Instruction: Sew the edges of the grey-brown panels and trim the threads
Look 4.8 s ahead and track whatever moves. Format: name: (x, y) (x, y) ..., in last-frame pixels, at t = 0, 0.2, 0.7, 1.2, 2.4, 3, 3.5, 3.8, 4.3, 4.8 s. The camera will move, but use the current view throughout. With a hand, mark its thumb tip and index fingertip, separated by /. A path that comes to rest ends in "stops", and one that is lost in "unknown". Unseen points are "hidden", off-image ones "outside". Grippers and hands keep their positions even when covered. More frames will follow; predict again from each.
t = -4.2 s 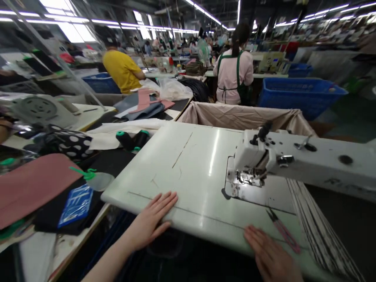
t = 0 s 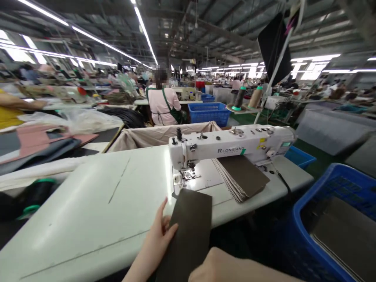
grey-brown fabric panel: (188, 237) (174, 235) (171, 227) (173, 219) (174, 217) (172, 216) (170, 204) (170, 194) (168, 177) (165, 170)
pink thread snips: hidden (192, 203) (190, 195) stops
left hand: (177, 221)/(166, 199) (155, 226)/(170, 205) (177, 208)/(177, 192) (180, 207)/(181, 183) (179, 204)/(181, 183) (178, 201)/(180, 183) unknown
right hand: outside (190, 207)/(182, 199) (193, 194)/(186, 185) stops

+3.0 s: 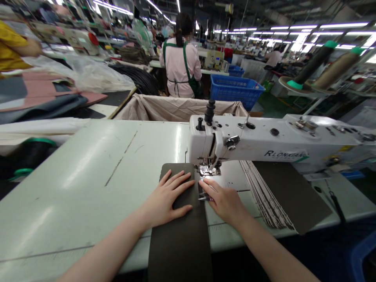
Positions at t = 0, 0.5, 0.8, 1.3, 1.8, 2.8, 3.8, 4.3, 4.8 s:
grey-brown fabric panel: (180, 226) (179, 205) (180, 193) (180, 169) (178, 159) (177, 149) (178, 146) (155, 205) (162, 240)
pink thread snips: (206, 198) (207, 198) (206, 198) (207, 198) (207, 198) (207, 198) (208, 197) (212, 201) (239, 272)
right hand: (210, 196)/(201, 182) (210, 196)/(201, 182) (211, 196)/(201, 182) (211, 197)/(201, 183) (211, 197)/(201, 183) (212, 197)/(200, 182) (211, 197)/(202, 183) (215, 204)/(208, 194) (233, 277)/outside

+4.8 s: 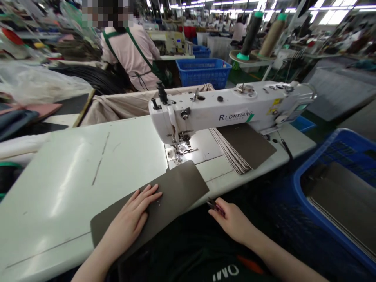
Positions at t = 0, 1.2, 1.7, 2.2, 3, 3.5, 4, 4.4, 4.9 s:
pink thread snips: (216, 208) (218, 198) stops
left hand: (146, 212)/(160, 196) (208, 194)/(207, 194) (208, 194)/(206, 195) (209, 199)/(206, 205) (207, 197)/(206, 198) (209, 192)/(208, 192) (209, 192)/(208, 192) stops
right hand: (211, 211)/(218, 216) (216, 201)/(220, 204) (214, 200)/(217, 203) (217, 200)/(221, 205) stops

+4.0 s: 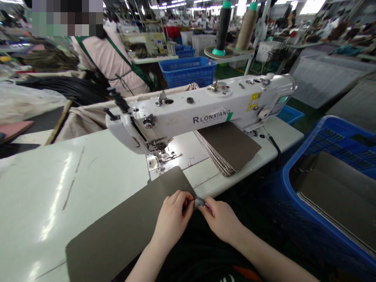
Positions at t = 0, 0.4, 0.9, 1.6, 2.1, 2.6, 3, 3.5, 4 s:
grey-brown fabric panel: (133, 225) (133, 224) (133, 223) (133, 227) (133, 232) outside outside outside outside
pink thread snips: (203, 204) (207, 205) (204, 204) (210, 202) (184, 224) (189, 221) (180, 225) outside outside
left hand: (192, 202)/(192, 203) (195, 201)/(194, 200) (194, 199)/(193, 202) (149, 280)/(158, 280) outside/(77, 275) outside outside outside outside
right hand: (202, 207)/(207, 213) (205, 208)/(209, 214) (203, 208)/(207, 212) (204, 204)/(207, 202) (180, 226)/(169, 214) (191, 221)/(174, 220) (176, 226)/(166, 224) outside outside

